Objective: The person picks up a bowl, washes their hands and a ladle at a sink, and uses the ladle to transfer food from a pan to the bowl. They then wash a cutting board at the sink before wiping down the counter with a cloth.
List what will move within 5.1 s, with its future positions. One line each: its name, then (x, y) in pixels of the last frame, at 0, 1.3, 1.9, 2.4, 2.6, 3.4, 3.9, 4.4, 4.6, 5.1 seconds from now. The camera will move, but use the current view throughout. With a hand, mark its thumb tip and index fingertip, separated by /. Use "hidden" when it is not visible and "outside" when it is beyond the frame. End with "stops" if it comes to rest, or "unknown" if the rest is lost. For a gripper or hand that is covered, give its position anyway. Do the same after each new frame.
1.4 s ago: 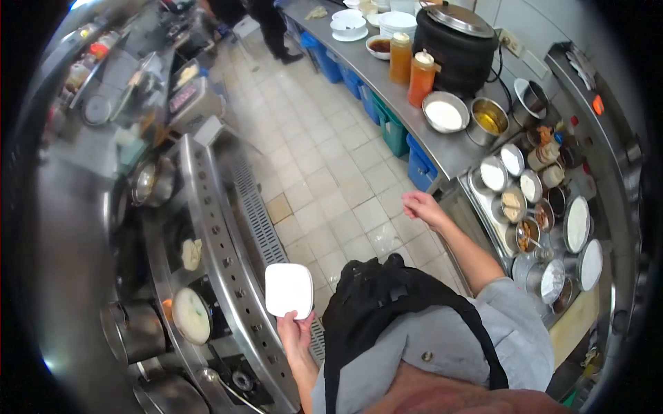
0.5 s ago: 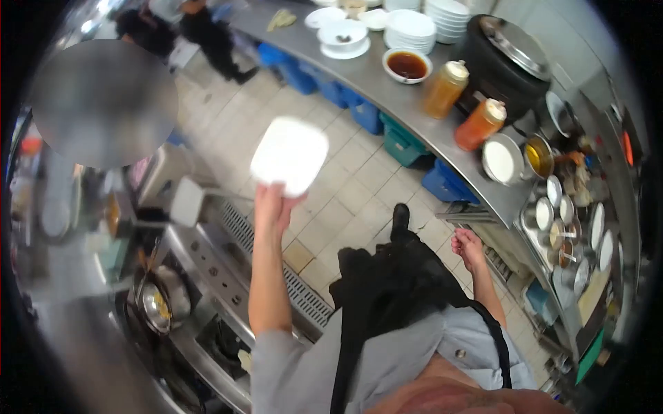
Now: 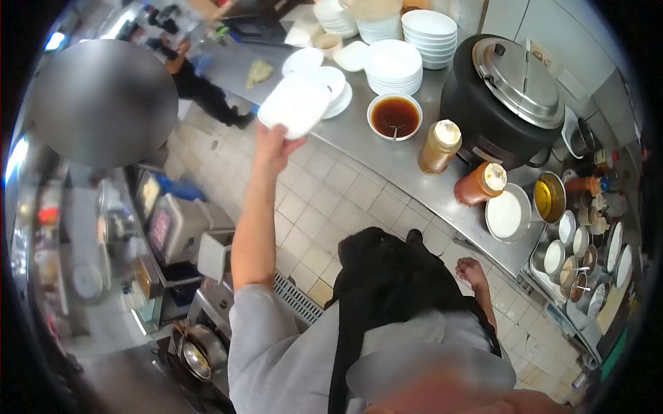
left hand: (287, 130)/(279, 113) (336, 30)/(342, 31) (488, 304)/(496, 303) (532, 338)/(534, 326) (554, 347)/(556, 338) (575, 390)/(576, 383) (593, 371)/(592, 365) unknown
right hand: (460, 264)/(457, 262) (402, 268)/(404, 271) (412, 350)/(410, 348) (455, 374)/(452, 372) (464, 397)/(462, 396) outside (556, 403)/(554, 402) (568, 399)/(566, 398) (581, 392)/(579, 390) unknown

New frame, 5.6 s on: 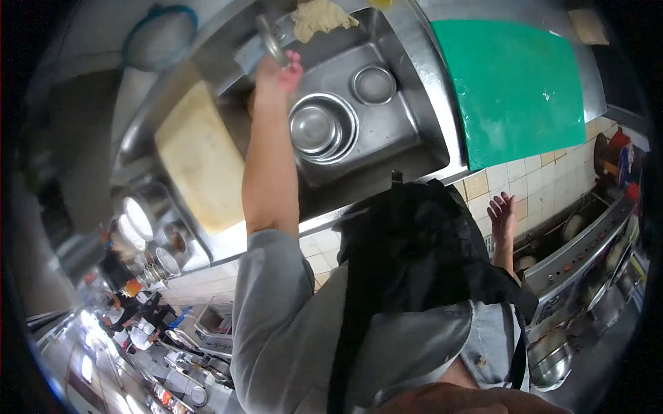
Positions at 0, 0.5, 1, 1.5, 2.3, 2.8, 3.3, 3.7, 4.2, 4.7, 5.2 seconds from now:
green cutting board: (512, 91) (512, 91) (517, 89) (513, 84) (375, 161) (281, 194) (293, 166) (308, 145) (299, 137) (303, 141) (295, 149)
left hand: (277, 49)/(282, 54) (341, 66)/(347, 67) (478, 97)/(466, 100) (510, 94)/(498, 89) (289, 251)/(288, 227) (221, 279)/(221, 262) (258, 206)/(257, 196) (267, 175)/(263, 163) (259, 163)/(258, 151) (254, 161)/(259, 146) (253, 167)/(260, 155)
right hand: (515, 197)/(502, 192) (533, 186)/(521, 180) (572, 156)/(565, 152) (570, 141)/(562, 131) (497, 201)/(485, 179) (383, 182)/(373, 179) (383, 173)/(377, 172) (356, 251)/(343, 244) (348, 136)/(343, 136) (243, 112)/(237, 92) (278, 102)/(282, 80)

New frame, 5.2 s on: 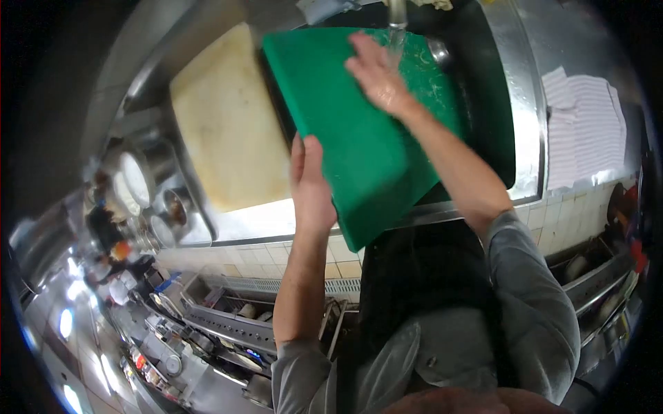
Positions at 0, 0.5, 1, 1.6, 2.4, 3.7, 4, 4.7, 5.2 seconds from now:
green cutting board: (357, 129) (373, 127) (387, 128) (370, 142) (369, 132) (396, 308) (365, 331) (359, 278) (339, 302)
left hand: (310, 141)/(318, 127) (315, 146)/(327, 126) (292, 139)/(326, 108) (361, 176)/(356, 160) (356, 173)/(358, 158) (390, 388)/(393, 367) (348, 378)/(350, 359) (337, 311)/(347, 301) (349, 342)/(357, 333)
right hand: (351, 66)/(357, 40) (410, 124)/(413, 97) (322, 119)/(313, 74) (362, 6)/(357, 12) (390, 37)/(401, 26) (506, 223)/(479, 219) (470, 260)/(459, 249) (442, 257)/(435, 244) (389, 293)/(385, 276)

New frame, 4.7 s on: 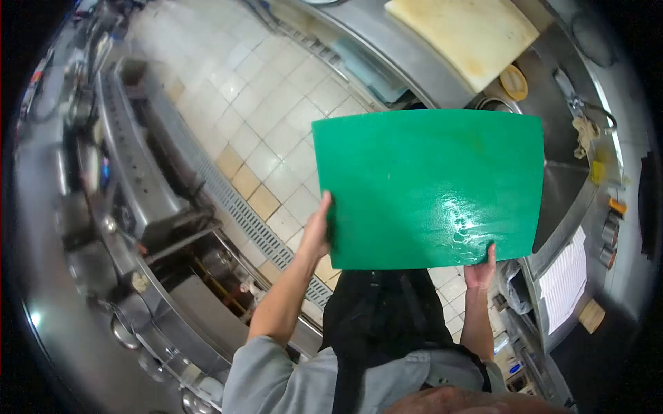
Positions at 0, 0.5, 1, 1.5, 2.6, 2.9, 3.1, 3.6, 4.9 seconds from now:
green cutting board: (430, 188) (336, 194) (321, 141) (321, 112) (360, 86) stops
pink and white striped cloth: (562, 279) (562, 279) (562, 279) (562, 279) (562, 279) (562, 279) (562, 279) (564, 286) (582, 282)
left hand: (331, 200)/(342, 205) (252, 256)/(268, 256) (255, 196)/(268, 200) (265, 153)/(277, 153) (344, 111)/(336, 111) (360, 203)/(354, 198) (402, 248)/(393, 238) (541, 270)/(545, 258) (606, 298)/(609, 295)
right hand: (493, 245)/(487, 234) (412, 237)/(410, 221) (395, 155)/(392, 147) (395, 110)/(392, 107) (512, 280)/(514, 276) (549, 289)/(560, 289) (547, 290)/(556, 286) (546, 297)/(554, 293) (536, 366)/(539, 362)

